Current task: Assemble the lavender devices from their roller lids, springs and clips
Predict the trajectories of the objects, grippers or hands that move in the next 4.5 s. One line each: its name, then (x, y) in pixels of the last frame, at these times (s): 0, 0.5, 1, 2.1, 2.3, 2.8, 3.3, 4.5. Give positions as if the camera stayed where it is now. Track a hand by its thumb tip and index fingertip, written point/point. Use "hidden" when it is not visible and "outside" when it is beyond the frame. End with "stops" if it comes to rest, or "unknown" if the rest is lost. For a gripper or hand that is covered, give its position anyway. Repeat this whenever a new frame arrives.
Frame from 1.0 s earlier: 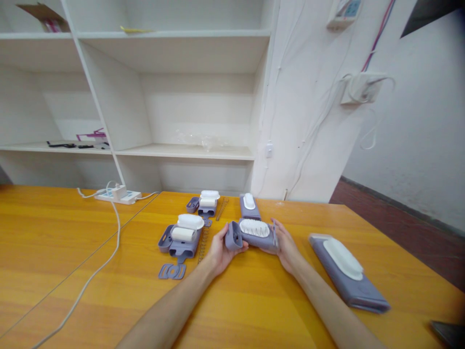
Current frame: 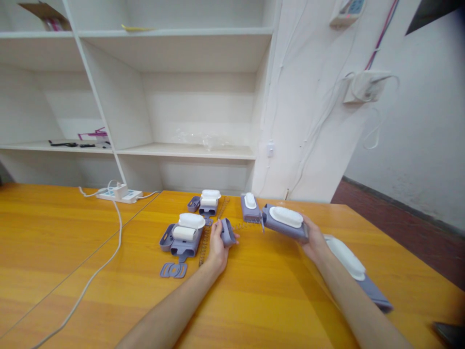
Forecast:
lavender device body with white oval lid: (286, 223) (281, 228) (283, 228) (279, 230) (278, 230) (269, 233) (262, 236) (255, 240)
metal coil spring: (246, 226) (243, 222) (245, 226) (243, 227) (242, 228) (241, 234) hidden hidden
left hand: (223, 221)/(224, 223) (221, 220)/(221, 223) (225, 220)/(223, 220) (224, 220)/(224, 221) (228, 222)/(228, 220) (233, 223)/(233, 222) (230, 223)/(232, 223) (234, 224)/(235, 225)
right hand: (298, 214)/(293, 212) (293, 217)/(287, 214) (296, 216)/(293, 212) (292, 219)/(286, 215) (292, 219)/(287, 215) (281, 220)/(277, 216) (274, 222)/(271, 218) (270, 229)/(268, 228)

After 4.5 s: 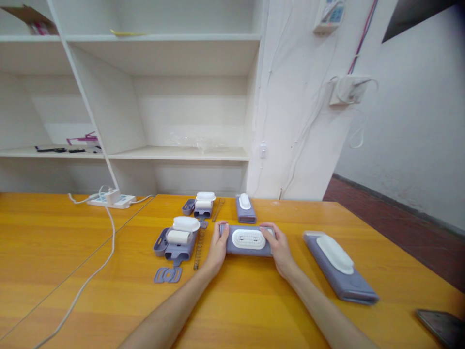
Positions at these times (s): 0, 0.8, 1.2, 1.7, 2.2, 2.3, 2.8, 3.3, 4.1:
lavender device body with white oval lid: (248, 240) (242, 237) (238, 235) (236, 232) (241, 227) (244, 226) (262, 205) (299, 212) (293, 210)
left hand: (228, 225)/(229, 226) (234, 230)/(229, 220) (228, 226)/(229, 223) (220, 223)/(226, 222) (237, 235)/(230, 223) (244, 242)/(234, 229) (257, 261)/(253, 255) (258, 265)/(251, 269) (259, 267)/(251, 271)

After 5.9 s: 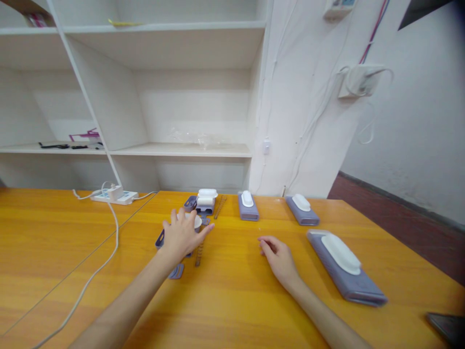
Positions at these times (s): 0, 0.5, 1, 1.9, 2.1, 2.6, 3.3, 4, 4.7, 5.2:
lavender device body with keyhole slots: (182, 243) (182, 243) (182, 243) (182, 243) (182, 243) (182, 243) (187, 236) (215, 229) (252, 261) (239, 256)
white oval lid: (195, 221) (194, 222) (193, 222) (233, 238) (241, 239) (244, 229) stops
white roller: (179, 234) (179, 234) (179, 234) (179, 234) (179, 234) (179, 234) (179, 234) (179, 234) (179, 234) (205, 232)
left hand: (212, 224)/(197, 213) (203, 224)/(192, 215) (200, 224)/(189, 213) (234, 251)/(234, 226) (244, 252)/(243, 227) (221, 226)/(215, 218) (201, 224)/(196, 216) (224, 234)/(224, 216) (268, 280)/(274, 257) (238, 235)/(240, 228)
right hand: (262, 241)/(258, 240) (262, 242)/(258, 241) (262, 242)/(258, 242) (263, 241)/(258, 241) (263, 241)/(258, 241) (263, 241)/(258, 241) (263, 242)/(258, 241) (263, 241)/(259, 240) (278, 233)/(274, 233) (261, 247)/(256, 243)

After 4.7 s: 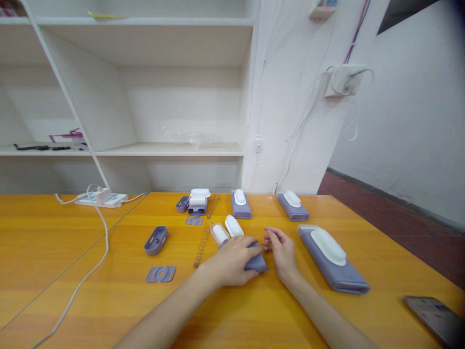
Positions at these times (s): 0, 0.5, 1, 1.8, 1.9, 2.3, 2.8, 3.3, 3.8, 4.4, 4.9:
lavender device body with keyhole slots: (243, 259) (230, 254) (230, 254) (229, 257) (229, 257) (229, 259) (230, 259) (230, 259) (230, 259) (231, 262) (235, 258)
white roller: (219, 234) (221, 231) (221, 229) (221, 229) (222, 228) (222, 230) (221, 230) (225, 228) (223, 229) (254, 242) (257, 239)
left hand: (259, 276)/(265, 253) (230, 234)/(232, 226) (224, 233)/(223, 223) (231, 238)/(223, 223) (228, 238)/(224, 223) (220, 242)/(223, 222) (221, 242)/(221, 224) (223, 239)/(225, 219) (224, 226)/(225, 217) (256, 235)/(254, 226) (249, 272)/(242, 241)
right hand: (268, 230)/(265, 230) (252, 244)/(248, 241) (249, 250)/(245, 242) (249, 249)/(244, 243) (249, 249)/(244, 243) (249, 249)/(244, 243) (249, 249)/(244, 243) (245, 254)/(242, 244) (244, 255)/(243, 239) (254, 246)/(254, 225) (257, 235)/(257, 227)

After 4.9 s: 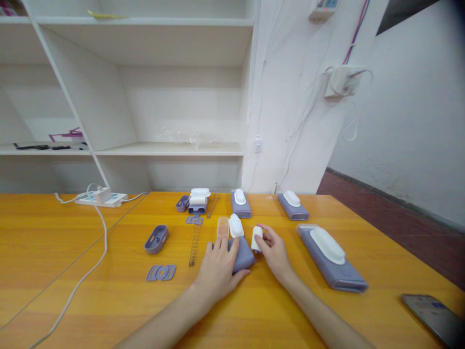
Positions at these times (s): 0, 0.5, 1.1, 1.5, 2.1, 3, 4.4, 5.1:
lavender device body with keyhole slots: (234, 257) (236, 251) (235, 250) (236, 250) (235, 249) (235, 253) (219, 238) (220, 238)
white roller: (256, 238) (254, 241) (253, 242) (254, 245) (253, 246) (252, 246) (225, 222) (226, 222)
clear plastic roller cover: (222, 228) (222, 228) (222, 228) (222, 228) (222, 228) (222, 228) hidden (238, 240)
left hand: (248, 271)/(241, 240) (246, 266)/(241, 233) (245, 268)/(242, 234) (245, 267)/(241, 235) (243, 266)/(242, 235) (242, 267)/(238, 235) (227, 243)/(212, 220) (227, 244)/(213, 220)
right hand: (256, 235)/(256, 227) (254, 238)/(251, 229) (252, 243)/(249, 230) (244, 265)/(249, 231) (244, 266)/(250, 229) (266, 236)/(261, 226) (235, 257)/(230, 248) (241, 248)/(234, 233)

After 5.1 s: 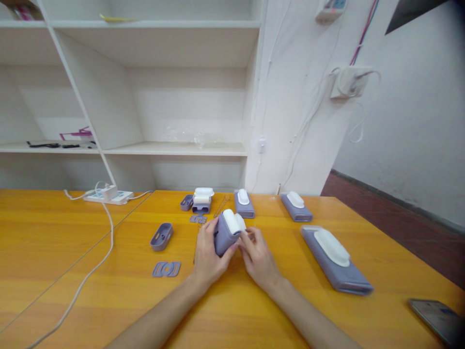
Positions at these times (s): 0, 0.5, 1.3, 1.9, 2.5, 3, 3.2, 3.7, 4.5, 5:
lavender device body with keyhole slots: (225, 236) (232, 238) (237, 246) (250, 241) (265, 225) (262, 226) (260, 227) (250, 235) (248, 241) (246, 243)
white oval lid: (240, 223) (240, 223) (240, 223) (240, 223) (240, 223) (238, 223) (234, 228) (223, 220) (244, 229) (243, 232)
white roller: (231, 221) (246, 230) (254, 243) (267, 234) (286, 229) (284, 228) (281, 228) (272, 230) hidden hidden
clear plastic roller cover: (243, 238) (256, 232) (255, 243) (268, 234) (287, 229) (285, 229) (282, 228) (273, 230) hidden hidden
left hand: (232, 242)/(218, 219) (237, 247)/(233, 223) (242, 259)/(243, 235) (246, 262)/(245, 235) (246, 257)/(246, 233) (244, 235)/(240, 228) (235, 232)/(228, 226) (227, 225)/(221, 216) (245, 239)/(249, 224) (240, 237)/(246, 222)
right hand: (245, 246)/(239, 231) (267, 230)/(259, 222) (244, 251)/(252, 226) (259, 236)/(264, 223) (285, 224)/(281, 221) (283, 224)/(278, 221) (280, 225)/(276, 220) (268, 226)/(268, 220) (259, 234)/(261, 222) (257, 236)/(257, 225)

